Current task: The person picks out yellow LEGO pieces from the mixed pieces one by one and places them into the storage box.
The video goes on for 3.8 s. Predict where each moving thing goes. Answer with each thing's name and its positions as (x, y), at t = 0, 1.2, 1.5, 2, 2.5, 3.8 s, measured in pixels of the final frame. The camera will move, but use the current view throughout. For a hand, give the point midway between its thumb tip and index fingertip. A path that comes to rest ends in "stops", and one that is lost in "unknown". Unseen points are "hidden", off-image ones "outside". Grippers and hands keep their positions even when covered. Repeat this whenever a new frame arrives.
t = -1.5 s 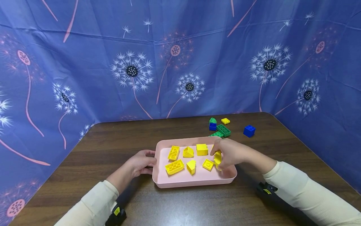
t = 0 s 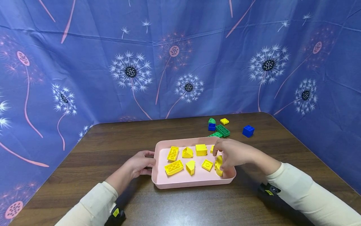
right hand: (222, 165) (232, 121) (231, 118) (228, 121) (234, 125) (231, 127)

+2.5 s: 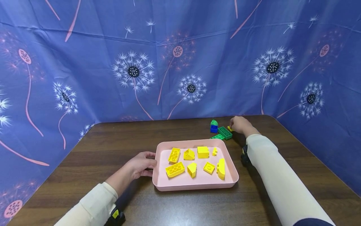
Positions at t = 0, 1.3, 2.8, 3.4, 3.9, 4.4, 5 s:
flat yellow square LEGO plate: (230, 128) (232, 127) (217, 141) (204, 156) (201, 172) (206, 178) (205, 180)
right hand: (236, 127) (234, 129) (216, 147) (203, 164) (204, 179) (209, 184) (208, 185)

